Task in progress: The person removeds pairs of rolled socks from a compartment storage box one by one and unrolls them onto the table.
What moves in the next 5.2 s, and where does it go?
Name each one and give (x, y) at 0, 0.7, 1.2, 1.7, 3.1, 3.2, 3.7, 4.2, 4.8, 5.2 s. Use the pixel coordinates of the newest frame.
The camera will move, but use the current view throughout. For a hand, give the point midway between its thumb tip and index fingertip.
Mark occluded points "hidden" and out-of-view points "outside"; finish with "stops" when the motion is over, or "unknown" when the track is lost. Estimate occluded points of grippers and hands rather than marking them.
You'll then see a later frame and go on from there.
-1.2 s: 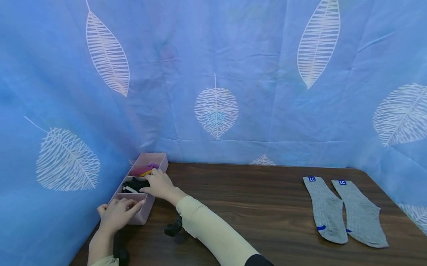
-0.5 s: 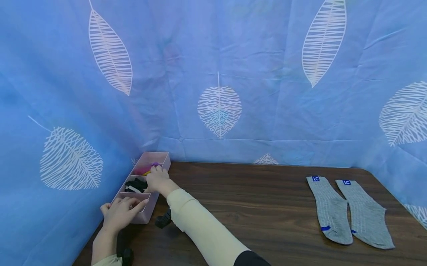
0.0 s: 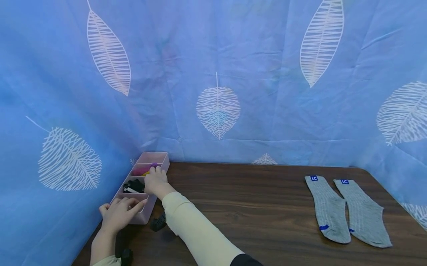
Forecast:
black and white striped sock: (134, 186) (134, 184) (136, 179) (142, 177) (194, 174) (198, 174) (216, 177) (227, 180) (232, 184) (234, 185)
left hand: (148, 203) (147, 203) (147, 203) (147, 203) (147, 201) (147, 201) (147, 201) (147, 200) (146, 199) (153, 180)
right hand: (151, 188) (150, 185) (150, 180) (155, 178) (205, 179) (208, 179) (225, 184) (237, 185) (243, 186) (246, 182)

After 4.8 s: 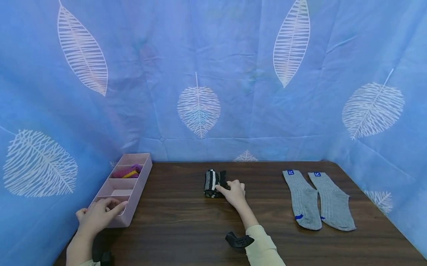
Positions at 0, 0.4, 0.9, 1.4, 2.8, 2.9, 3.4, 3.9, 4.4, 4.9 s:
black and white striped sock: (215, 183) (217, 183) (215, 183) (215, 185) (214, 196) (214, 197) (216, 204) (216, 206) (216, 203) (216, 202)
left hand: (127, 203) (133, 183) (179, 168) (212, 179) (213, 192) (214, 193) (215, 197) (216, 192) (217, 182) (218, 181)
right hand: (226, 184) (228, 179) (224, 184) (226, 187) (224, 208) (224, 210) (224, 221) (222, 226) stops

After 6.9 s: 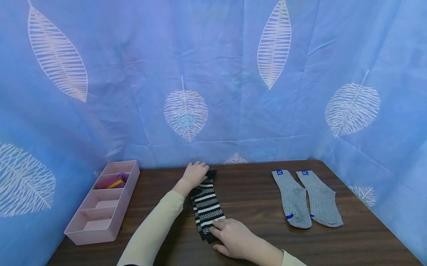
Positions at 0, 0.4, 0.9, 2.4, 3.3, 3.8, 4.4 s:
black and white striped sock: (206, 204) (205, 204) (205, 203) (216, 205) (225, 210) (234, 211) (248, 208)
left hand: (212, 174) (210, 169) (210, 174) (192, 199) (213, 248) (231, 259) (254, 255)
right hand: (216, 240) (217, 242) (217, 242) (242, 215) (237, 190) (239, 189) (248, 185)

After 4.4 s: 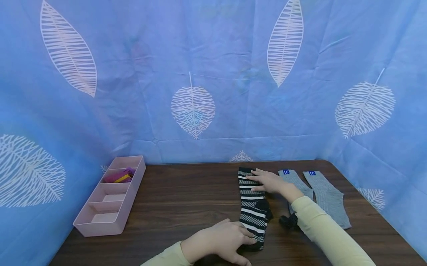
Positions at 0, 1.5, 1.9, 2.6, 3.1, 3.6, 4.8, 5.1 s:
black and white striped sock: (254, 207) (267, 200) (268, 200) (266, 191) (252, 195) (242, 197) (240, 200) (238, 198)
left hand: (259, 254) (280, 249) (280, 243) (278, 243) (264, 247) (253, 252) (246, 251) (229, 248)
right hand: (253, 184) (266, 177) (267, 177) (265, 168) (253, 170) (244, 175) (249, 175) (249, 175)

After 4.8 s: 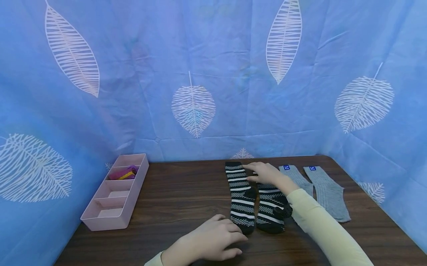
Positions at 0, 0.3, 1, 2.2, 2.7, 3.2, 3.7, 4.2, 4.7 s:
left hand: (249, 247) (233, 244) (178, 222) (120, 211) stops
right hand: (250, 173) (251, 172) (227, 178) (172, 189) (159, 184) (144, 175) (138, 169) (132, 171) (136, 172)

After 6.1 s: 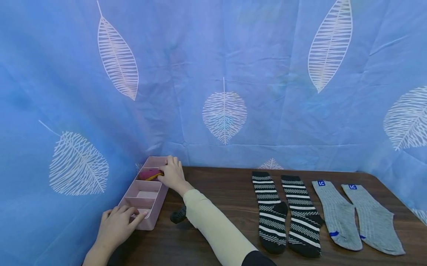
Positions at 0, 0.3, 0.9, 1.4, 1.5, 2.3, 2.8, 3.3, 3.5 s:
rolled purple and yellow socks: (150, 175) (150, 175) (156, 168) (164, 165) (167, 165) (193, 171) (205, 176) (205, 197) (206, 199)
left hand: (148, 215) (148, 215) (148, 215) (148, 214) (148, 214) (148, 214) (148, 214) (148, 207) (152, 202)
right hand: (163, 174) (164, 173) (168, 161) (175, 157) (178, 157) (203, 161) (217, 170) (217, 195) (218, 203)

